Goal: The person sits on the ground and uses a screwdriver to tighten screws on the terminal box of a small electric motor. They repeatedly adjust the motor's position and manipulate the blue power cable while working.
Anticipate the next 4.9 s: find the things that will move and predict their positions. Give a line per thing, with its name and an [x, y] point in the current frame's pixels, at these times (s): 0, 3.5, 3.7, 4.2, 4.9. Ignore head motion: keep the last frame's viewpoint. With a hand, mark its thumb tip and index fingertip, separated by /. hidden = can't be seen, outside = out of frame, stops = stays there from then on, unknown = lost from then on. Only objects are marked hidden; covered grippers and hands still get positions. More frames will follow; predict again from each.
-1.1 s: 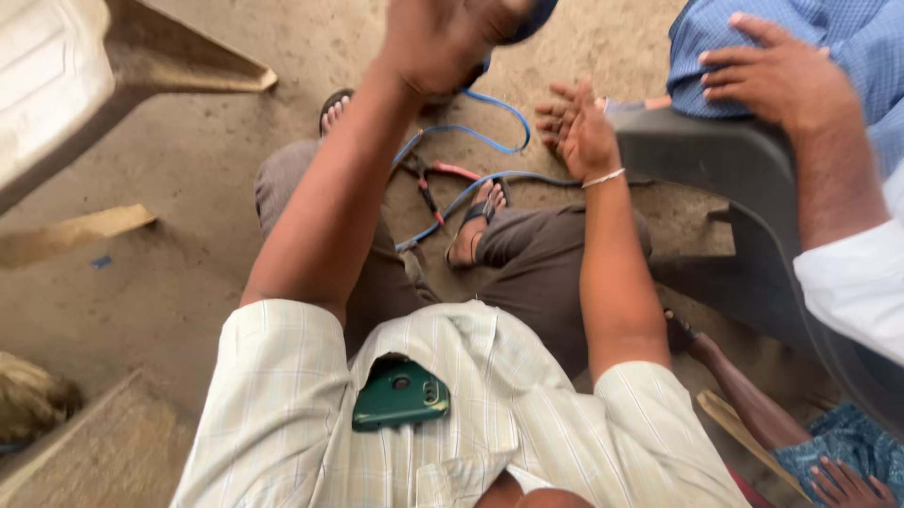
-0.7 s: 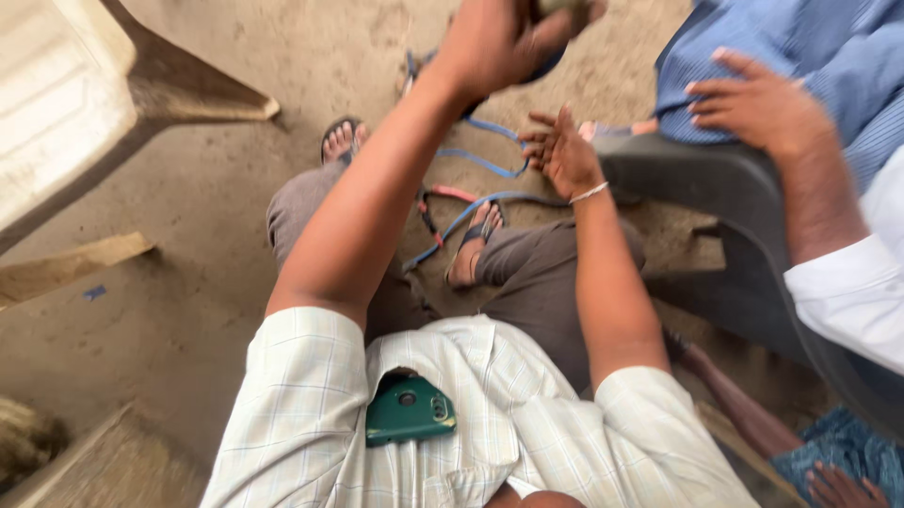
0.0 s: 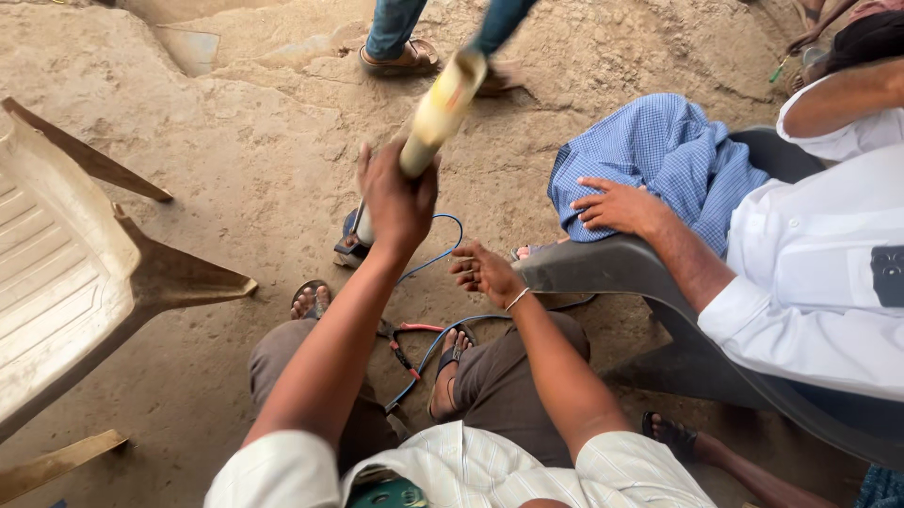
blue and silver pump motor with pipe: [370, 219] [353, 176] [384, 203] [395, 204] [386, 211]
green-handled screwdriver: hidden [617, 425] [626, 498] [553, 308] [476, 257]
left hand: [431, 156]/[410, 140] [416, 93]/[397, 99] [403, 126]/[394, 119] [423, 133]/[412, 129] [444, 141]/[432, 129]
right hand: [477, 238]/[454, 254] [584, 358]/[580, 345] [617, 426]/[616, 413] [544, 305]/[538, 285] [477, 274]/[470, 259]

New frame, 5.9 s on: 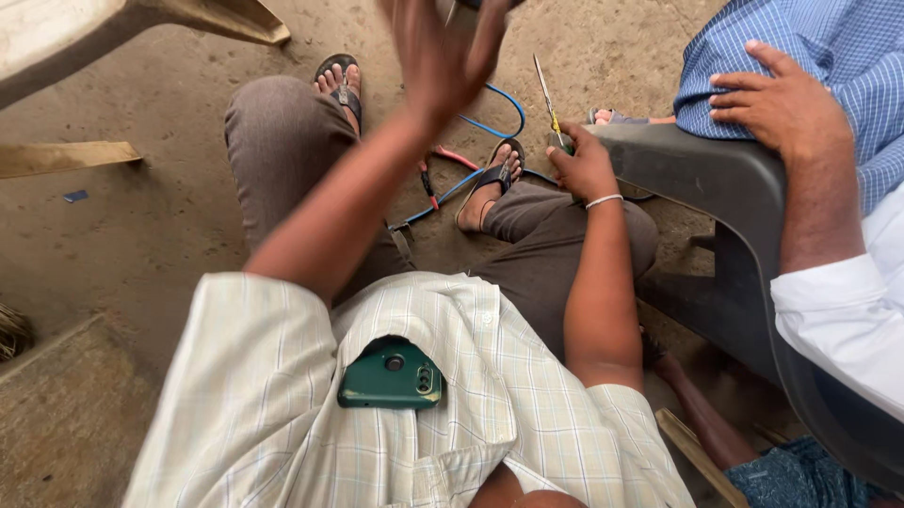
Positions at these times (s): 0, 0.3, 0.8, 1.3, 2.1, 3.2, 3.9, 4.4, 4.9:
green-handled screwdriver: [555, 124] [557, 119] [541, 110] [493, 116] [489, 116] [454, 122] [481, 111] [474, 102] [477, 85]
blue power cable: [511, 134] [511, 134] [472, 124] [424, 137] [423, 147] [413, 149] [419, 137] [368, 125] [367, 119]
left hand: [488, 30]/outside [519, 99]/[477, 83] [488, 73]/[493, 77] [429, 94]/[429, 95] [437, 102]/[434, 103] [449, 88]/[448, 75] [441, 76]/[440, 82] stops
right hand: [550, 151]/[556, 127] [551, 146]/[560, 122] [539, 137]/[545, 115] [496, 136]/[497, 118] [492, 137]/[495, 116] [437, 127]/[459, 101] [477, 134]/[482, 112] [471, 126]/[477, 107] [484, 104]/[483, 97]

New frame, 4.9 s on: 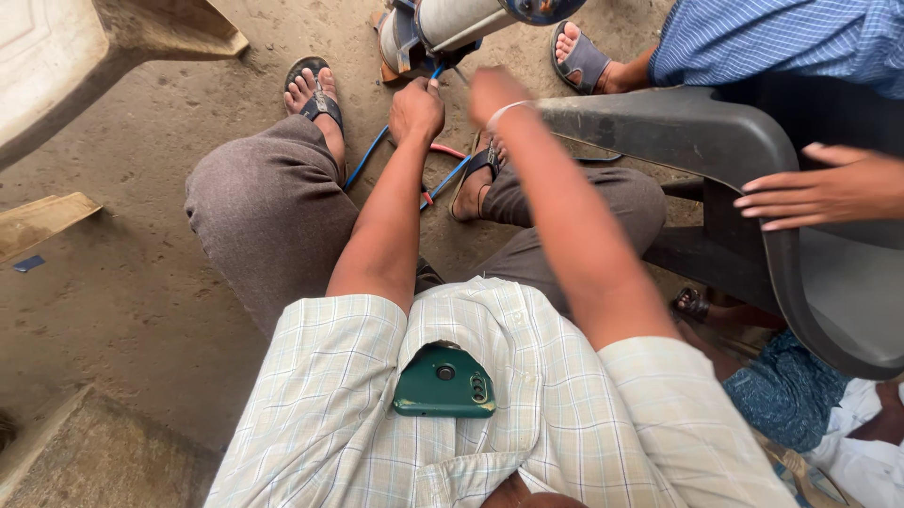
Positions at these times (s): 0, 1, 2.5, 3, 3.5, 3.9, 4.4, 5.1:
green-handled screwdriver: [466, 80] [465, 99] [470, 112] [472, 112] [476, 107] [456, 111] [440, 117] [405, 88]
blue power cable: [379, 138] [383, 139] [438, 107] [439, 107] [440, 105] [438, 102] [484, 128] [452, 107]
left hand: [434, 75]/[432, 80] [436, 74]/[435, 79] [505, 80]/[480, 44] [502, 83]/[481, 65] [515, 81]/[495, 64] [518, 110]/[492, 92] [403, 125]/[393, 121] [401, 101]/[403, 88]
right hand: [478, 99]/[473, 91] [470, 131]/[466, 90] [465, 122]/[458, 122] [473, 127]/[468, 106] [474, 121]/[467, 105] [442, 114]/[449, 96] [426, 81]/[420, 88] [474, 70]/[491, 61]

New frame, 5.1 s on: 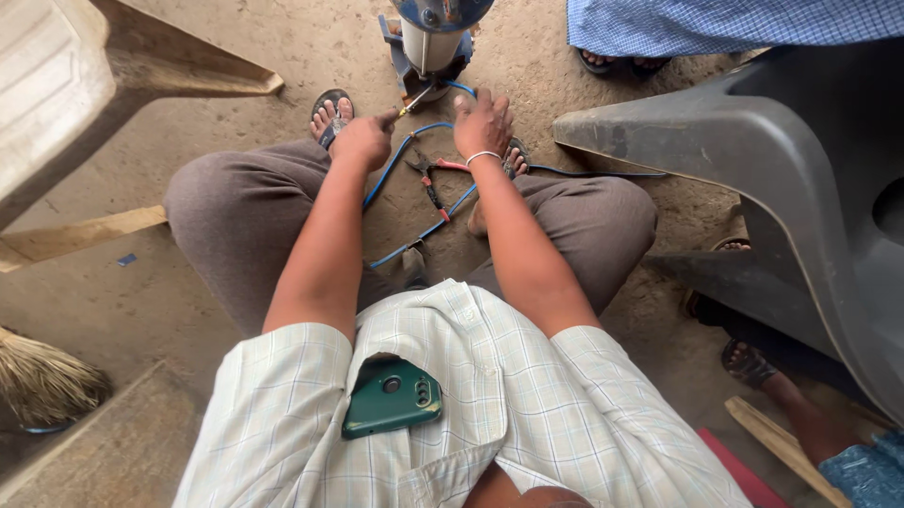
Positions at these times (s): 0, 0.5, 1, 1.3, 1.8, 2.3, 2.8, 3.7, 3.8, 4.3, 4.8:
green-handled screwdriver: [401, 111] [400, 108] [406, 110] [439, 116] [417, 140] [552, 141] [535, 133] [479, 122] [475, 122] [468, 119] [478, 117]
blue power cable: [438, 126] [435, 124] [436, 132] [461, 161] [463, 139] [488, 135] [439, 129] stops
left hand: [395, 123]/[402, 111] [380, 123]/[398, 109] [391, 129]/[403, 108] [421, 142]/[430, 109] [410, 160]/[406, 136] [487, 96]/[471, 104] [472, 57]/[484, 81] [500, 88]/[497, 97] [501, 87]/[497, 96] [504, 86]/[501, 97] [507, 85]/[504, 98]
right hand: [456, 88]/[478, 79] [444, 92]/[441, 101] [441, 93]/[447, 93] [442, 99]/[445, 102] [467, 77]/[484, 70] [534, 133]/[534, 129] [520, 128]/[517, 117] [480, 137]/[472, 101] [477, 139]/[470, 100] [467, 141]/[465, 108] [475, 135]/[467, 108]

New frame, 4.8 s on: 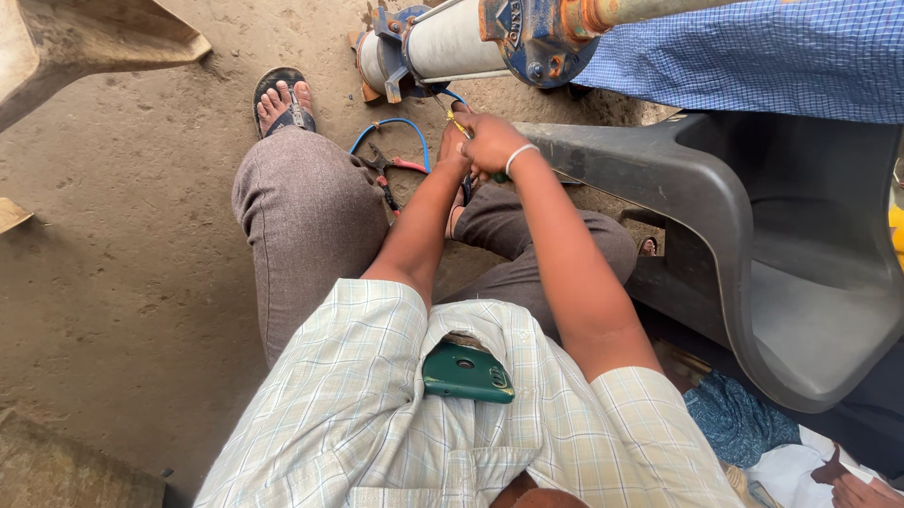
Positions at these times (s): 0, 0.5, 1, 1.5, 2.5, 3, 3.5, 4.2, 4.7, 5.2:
green-handled screwdriver: [460, 128] [440, 130] [481, 133] [449, 126] [448, 101] [478, 135] [403, 160] [382, 139] [382, 124] [408, 129]
blue power cable: [417, 130] [414, 128] [420, 216] [404, 144] [399, 141] [390, 130] [433, 147] [430, 143] [414, 133] [429, 144]
left hand: [494, 101]/[484, 111] [494, 101]/[483, 111] [416, 91]/[400, 92] [412, 92]/[388, 86] [409, 90]/[387, 55] [443, 110]/[435, 103] [424, 137]/[409, 124] [386, 148]/[390, 117] [375, 151]/[381, 112] [399, 151]/[404, 118]
right hand: [460, 148]/[447, 115] [440, 105]/[437, 83] [476, 139]/[472, 117] [448, 145]/[448, 115] [463, 117]/[447, 105] [479, 159]/[474, 124] [420, 186]/[414, 168] [450, 74]/[446, 83] [422, 79]/[427, 82] [427, 75]/[428, 78]

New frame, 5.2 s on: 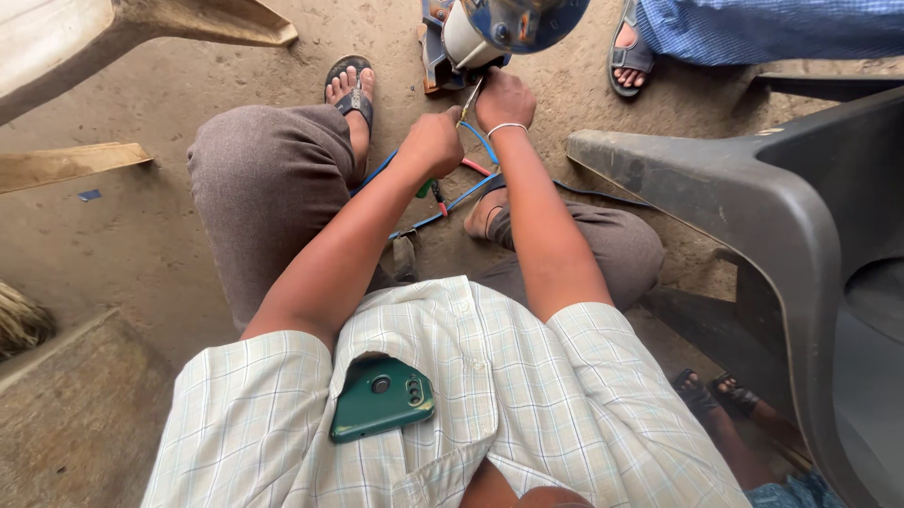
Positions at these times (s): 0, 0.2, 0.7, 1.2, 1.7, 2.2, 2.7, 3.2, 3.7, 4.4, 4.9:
green-handled screwdriver: [458, 120] [450, 120] [433, 101] [432, 103] [440, 94] [425, 88] [419, 104] [421, 94] [423, 99] [421, 94] [429, 110]
left hand: [444, 140]/[457, 109] [437, 142]/[447, 112] [434, 109]/[419, 122] [425, 128]/[426, 113] [433, 127]/[426, 122] [396, 98]/[426, 90] [421, 109]/[416, 108] [419, 98]/[415, 98] [417, 107]/[415, 103] [417, 92]/[414, 96] [429, 115]/[426, 111]
right hand: [482, 66]/[484, 70] [476, 65]/[479, 73] [474, 65]/[476, 85] [478, 69]/[477, 88] [474, 64]/[477, 86] [475, 63]/[475, 82] [477, 63]/[466, 79] [480, 59]/[474, 74] [479, 75]/[468, 84] stops

